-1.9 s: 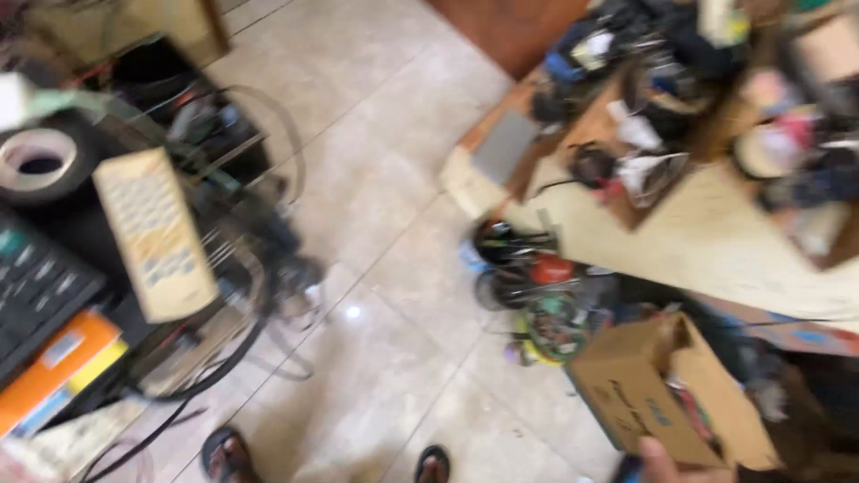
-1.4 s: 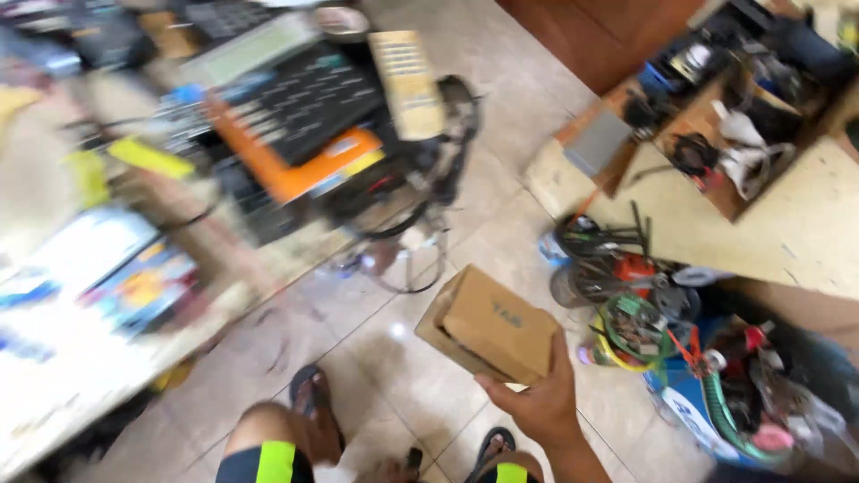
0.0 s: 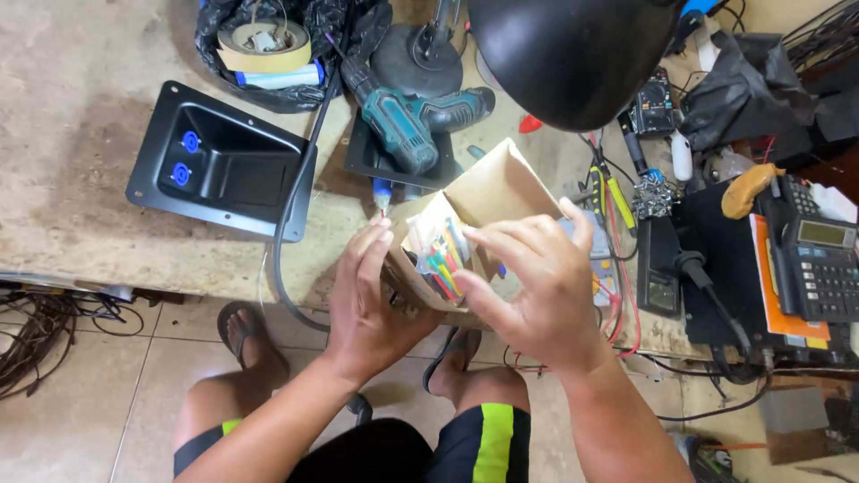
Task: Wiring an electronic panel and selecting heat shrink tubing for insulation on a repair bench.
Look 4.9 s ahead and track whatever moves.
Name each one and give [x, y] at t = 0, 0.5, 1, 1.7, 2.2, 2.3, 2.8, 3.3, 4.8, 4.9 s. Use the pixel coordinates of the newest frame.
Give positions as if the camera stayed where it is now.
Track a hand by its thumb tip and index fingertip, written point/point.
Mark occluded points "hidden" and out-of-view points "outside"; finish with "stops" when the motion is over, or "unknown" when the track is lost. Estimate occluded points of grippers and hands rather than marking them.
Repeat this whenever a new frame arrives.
small cardboard box: [456, 239] [428, 273] [196, 311] outside outside outside outside outside outside outside
clear zip bag of colored heat shrink tubing: [442, 252] [444, 273] [275, 303] [154, 277] [352, 322] [363, 328] [378, 328] [339, 346] outside outside
left hand: [438, 296]/[388, 238] [406, 319]/[357, 276] [247, 361]/[87, 369] [105, 310]/[18, 309] [371, 337]/[344, 307] [384, 338]/[360, 310] [376, 318]/[385, 306] [359, 354]/[350, 310] outside outside
right hand: [463, 276]/[466, 244] [472, 270]/[467, 270] [337, 283]/[333, 284] [210, 286]/[218, 288] [386, 321]/[392, 288] [398, 328]/[409, 290] [406, 340]/[412, 334] [361, 326]/[353, 303] [27, 198]/[31, 166] [45, 213]/[35, 163]

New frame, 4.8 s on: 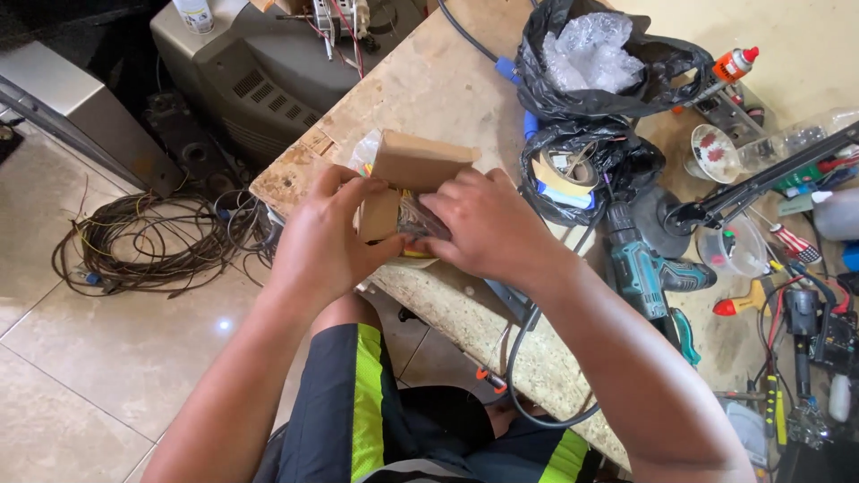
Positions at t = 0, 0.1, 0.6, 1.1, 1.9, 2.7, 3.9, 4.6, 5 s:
clear bag of wider colored heat shrink tubing: [421, 221] [418, 221] [421, 199] [427, 197] [442, 190] [509, 211] [537, 398] [559, 414] [542, 400]
left hand: [395, 240]/[377, 189] [397, 243]/[375, 188] [348, 192]/[364, 155] [402, 182]/[391, 165] [395, 187]/[382, 176] [412, 239]/[429, 162] [552, 410]/[541, 385] [566, 433]/[550, 397] [552, 428]/[534, 392]
right hand: [425, 235]/[426, 208] [419, 244]/[425, 205] [447, 200]/[442, 200] [456, 179]/[446, 197] [479, 175]/[475, 160] [534, 220]/[539, 211] [564, 419]/[578, 394] [605, 433]/[614, 434] [593, 436]/[606, 425]

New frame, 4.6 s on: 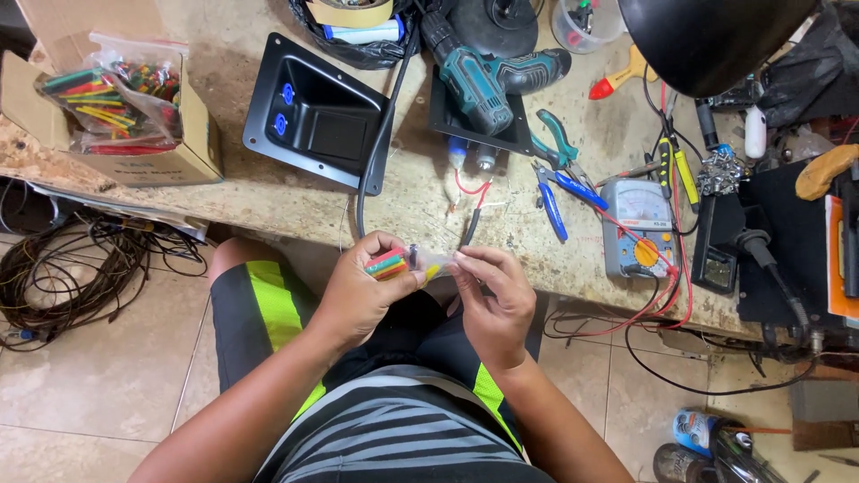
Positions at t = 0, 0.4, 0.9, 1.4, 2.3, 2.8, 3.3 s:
clear bag of wider colored heat shrink tubing: [405, 264] [393, 259] [385, 270] [373, 268] [367, 264] [350, 263] [350, 273]
left hand: [425, 280]/[403, 253] [409, 280]/[386, 255] [401, 293]/[382, 263] [394, 282]/[368, 261] [392, 281]/[372, 249] [375, 269]/[359, 255] [370, 278]/[359, 263]
right hand: [450, 262]/[456, 259] [439, 270]/[446, 254] [418, 274]/[435, 250] [412, 265]/[420, 257] [401, 270]/[413, 244] [389, 266]/[390, 259] [403, 263]/[391, 265]

